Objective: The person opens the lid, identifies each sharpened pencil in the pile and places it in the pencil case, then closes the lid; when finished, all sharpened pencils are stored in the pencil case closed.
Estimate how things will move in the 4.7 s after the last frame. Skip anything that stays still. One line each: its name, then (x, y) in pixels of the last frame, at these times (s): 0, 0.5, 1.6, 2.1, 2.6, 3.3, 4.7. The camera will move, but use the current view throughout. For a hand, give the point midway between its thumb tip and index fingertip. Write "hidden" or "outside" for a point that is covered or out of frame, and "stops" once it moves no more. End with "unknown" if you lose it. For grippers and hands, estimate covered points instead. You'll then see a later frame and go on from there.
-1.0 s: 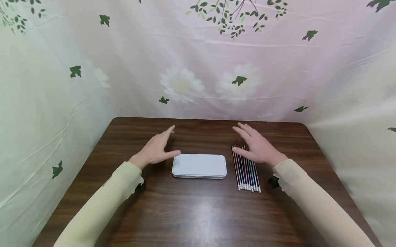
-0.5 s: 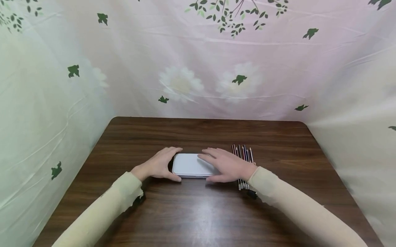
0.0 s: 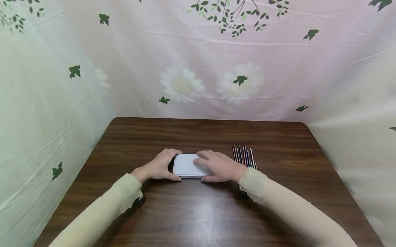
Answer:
white pencil case with hinged lid: (195, 166) (195, 166) (196, 166) (196, 166) (197, 164) (202, 161) (202, 157)
right hand: (200, 173) (202, 173) (203, 170) (203, 169) (204, 168) (215, 149) (227, 142)

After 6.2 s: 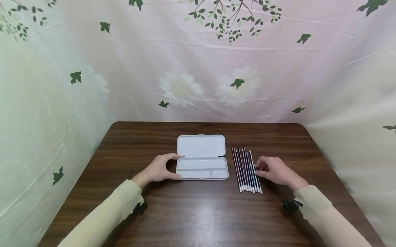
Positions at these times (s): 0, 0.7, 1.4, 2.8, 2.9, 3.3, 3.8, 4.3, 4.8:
short dark green pencil: (258, 178) (265, 179) (266, 167) (208, 168) (205, 169) (196, 174) stops
right hand: (260, 172) (265, 173) (269, 168) (207, 171) (205, 172) (198, 175) (199, 174) (227, 164) (251, 166)

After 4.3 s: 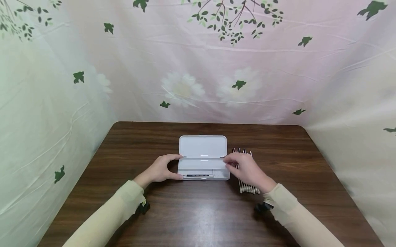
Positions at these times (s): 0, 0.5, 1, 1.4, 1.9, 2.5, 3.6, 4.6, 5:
long blue and white striped pencil: (255, 172) (255, 172) (255, 172) (260, 173) (262, 172) (261, 166) (222, 162) (208, 168) (208, 168)
right hand: (228, 165) (252, 167) (258, 170) (262, 171) (265, 172) (264, 167) (228, 165) (210, 170) (210, 170)

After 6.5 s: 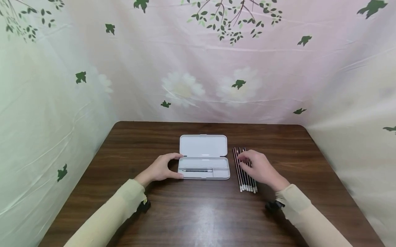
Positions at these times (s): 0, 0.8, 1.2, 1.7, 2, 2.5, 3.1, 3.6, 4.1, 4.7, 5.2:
short green pencil: (254, 179) (254, 179) (255, 179) (256, 180) (260, 181) (264, 178) (261, 171) (247, 165) (223, 167) (198, 171) (197, 175)
right hand: (243, 162) (257, 171) (257, 171) (258, 172) (259, 173) (264, 175) (263, 171) (248, 165) (221, 166) (201, 173) (196, 173)

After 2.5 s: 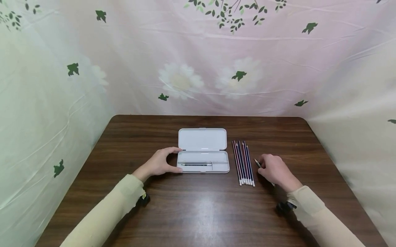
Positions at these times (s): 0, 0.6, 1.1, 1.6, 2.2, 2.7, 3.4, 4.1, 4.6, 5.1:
short green pencil: (264, 172) (261, 165) (247, 159) (222, 161) (197, 166) (196, 169) stops
long dark blue pencil: (251, 165) (251, 165) (251, 165) (251, 165) (251, 165) (251, 165) (251, 165) (251, 165) (252, 168) (259, 168)
right hand: (264, 168) (263, 164) (248, 159) (221, 161) (200, 168) (195, 167) (235, 156) (253, 162) (255, 163) (260, 163)

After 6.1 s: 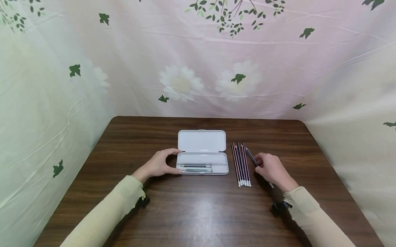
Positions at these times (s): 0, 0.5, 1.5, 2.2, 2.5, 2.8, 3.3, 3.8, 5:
long dark blue pencil: (259, 167) (259, 167) (243, 157) (209, 158) (201, 161) stops
right hand: (260, 165) (260, 164) (245, 158) (210, 158) (202, 160) (210, 160) (240, 160) (248, 163) (248, 162)

